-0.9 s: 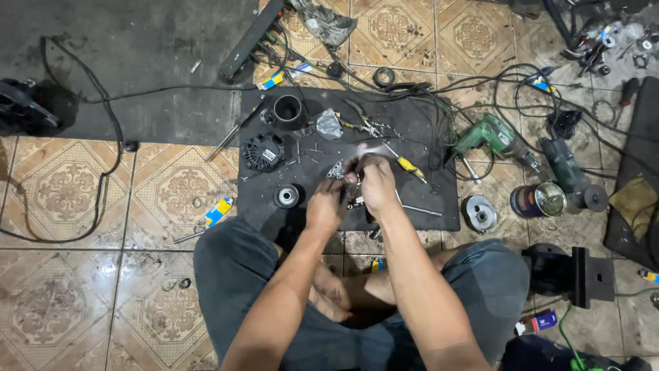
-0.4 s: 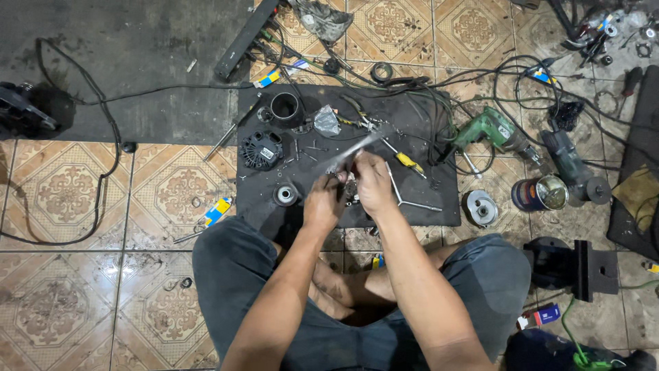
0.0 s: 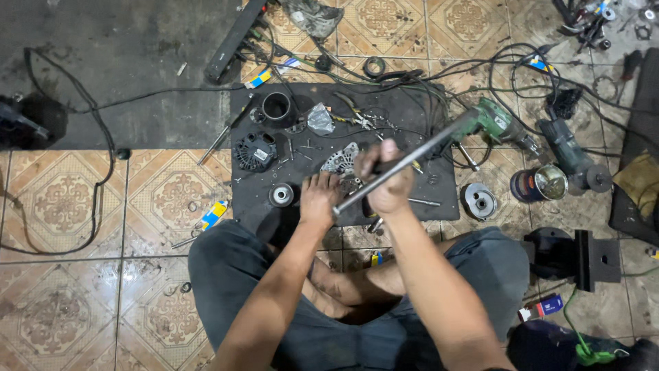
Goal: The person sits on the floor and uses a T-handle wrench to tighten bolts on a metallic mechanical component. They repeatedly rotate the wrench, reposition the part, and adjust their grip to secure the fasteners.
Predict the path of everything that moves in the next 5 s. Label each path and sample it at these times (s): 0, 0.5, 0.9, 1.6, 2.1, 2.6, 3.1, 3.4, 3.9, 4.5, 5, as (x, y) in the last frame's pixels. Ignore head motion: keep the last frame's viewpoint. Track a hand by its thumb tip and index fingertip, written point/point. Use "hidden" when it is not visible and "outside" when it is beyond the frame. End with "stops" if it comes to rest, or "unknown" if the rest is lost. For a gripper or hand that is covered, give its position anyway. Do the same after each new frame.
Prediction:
metal T-handle wrench: (396, 168) (456, 177) (460, 152) (415, 166) (420, 171) stops
gray alternator regulator and brush holder: (349, 184) (349, 184) (349, 184) (349, 184) (349, 184) (346, 187) (346, 184) (345, 185) (347, 186) (347, 181) (441, 151)
left hand: (337, 192)/(334, 184) (342, 188)/(329, 184) (342, 186)/(331, 186) (344, 188)/(332, 193) (330, 177)/(321, 179) (328, 191)/(326, 183) (329, 188)/(330, 183) (329, 190)/(327, 187) (278, 169)/(277, 167) (333, 180)/(332, 175) (308, 187)/(307, 184)
right hand: (391, 139)/(369, 168) (459, 166)/(437, 189) (465, 158)/(438, 177) (413, 173)/(413, 176) (391, 166)/(390, 157) (349, 207)/(352, 190) (350, 201)/(347, 192) (351, 202)/(347, 194) (351, 202)/(348, 194) (349, 200)/(346, 192) (453, 169)/(455, 157)

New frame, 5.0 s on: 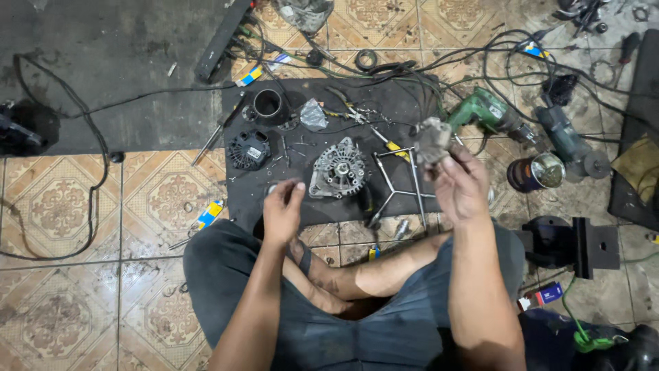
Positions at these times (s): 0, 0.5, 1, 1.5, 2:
gray alternator regulator and brush holder: (432, 141) (433, 171) (422, 168) (393, 173) (382, 190)
left hand: (300, 183)/(300, 179) (323, 202)/(321, 196) (325, 199)/(322, 192) (377, 195)/(379, 148) (372, 194)/(375, 185)
right hand: (445, 159)/(446, 148) (457, 184)/(450, 178) (442, 189)/(439, 179) (420, 180)/(414, 186) (415, 191)/(399, 179)

